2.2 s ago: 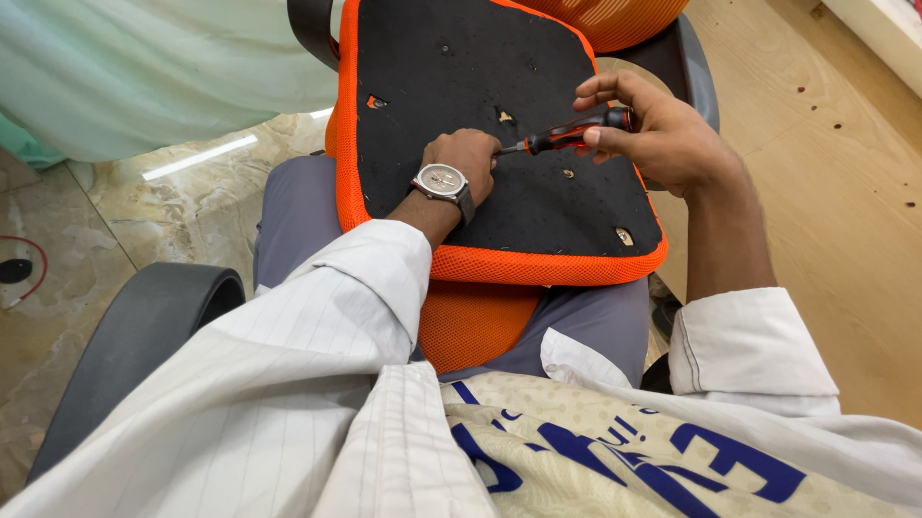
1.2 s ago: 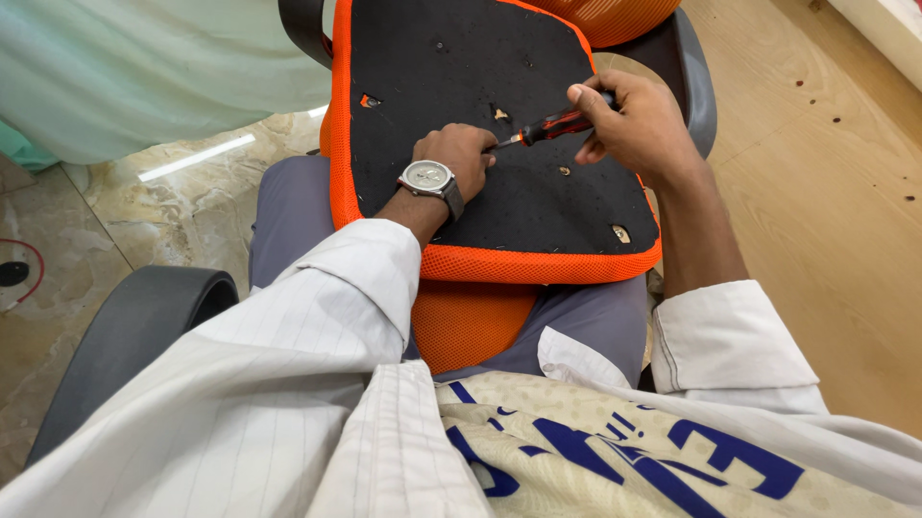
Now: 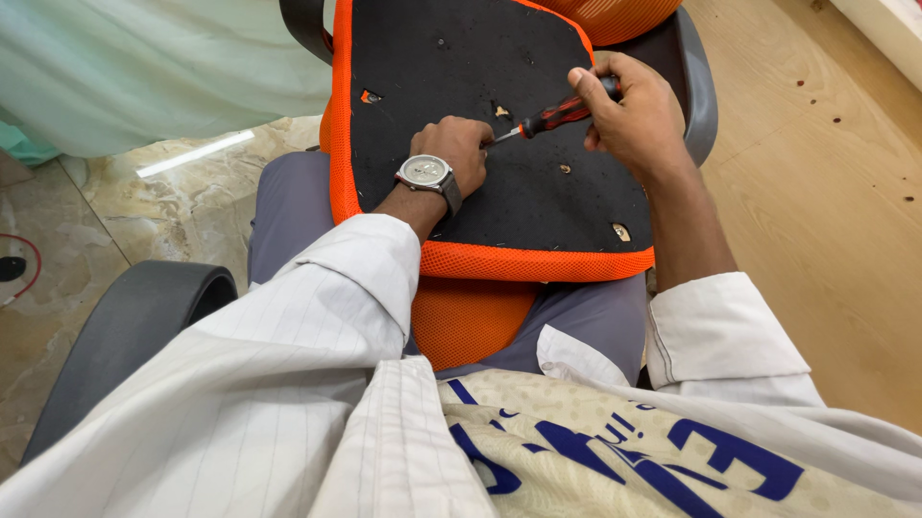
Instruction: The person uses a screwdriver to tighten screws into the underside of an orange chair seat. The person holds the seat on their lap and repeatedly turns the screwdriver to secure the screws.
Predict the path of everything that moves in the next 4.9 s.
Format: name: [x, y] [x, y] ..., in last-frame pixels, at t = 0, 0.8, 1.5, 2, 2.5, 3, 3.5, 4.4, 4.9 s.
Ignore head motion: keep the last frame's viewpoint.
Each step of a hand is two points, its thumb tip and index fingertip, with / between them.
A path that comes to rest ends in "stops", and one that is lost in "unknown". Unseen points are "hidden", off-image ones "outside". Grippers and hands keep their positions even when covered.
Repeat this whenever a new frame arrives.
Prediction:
right hand: [576, 82]/[582, 89] [570, 103]/[583, 100] [581, 125]/[575, 89] [583, 131]/[587, 108] [574, 94]/[583, 95] [572, 90]/[583, 85] [567, 100]/[575, 66] [562, 104]/[595, 95] [558, 90]/[562, 86]

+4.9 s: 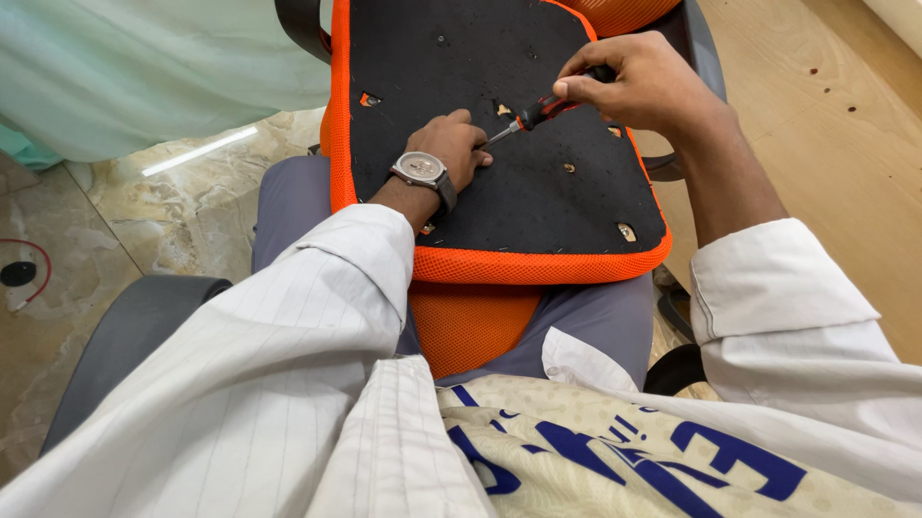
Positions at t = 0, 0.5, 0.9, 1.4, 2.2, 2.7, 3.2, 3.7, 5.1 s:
right hand: [561, 88]/[565, 83] [570, 91]/[569, 75] [576, 108]/[571, 90] [568, 84]/[575, 83] [576, 76]/[578, 34] [549, 54]/[575, 34] [555, 45]/[573, 42] [559, 47]/[581, 61] [549, 67]/[587, 44]

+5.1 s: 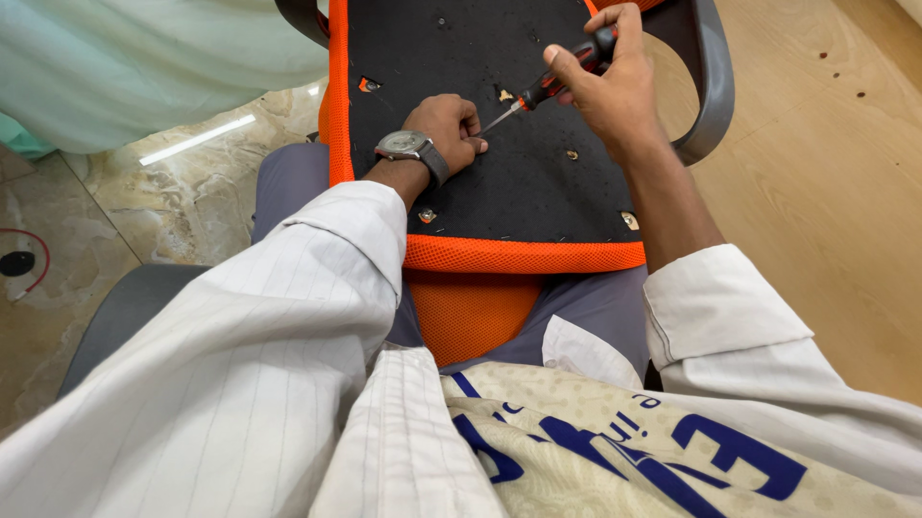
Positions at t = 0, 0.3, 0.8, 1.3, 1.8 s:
right hand: [551, 52]/[591, 27] [559, 73]/[577, 19] [556, 76]/[582, 26] [573, 75]/[582, 14] [577, 75]/[582, 9]

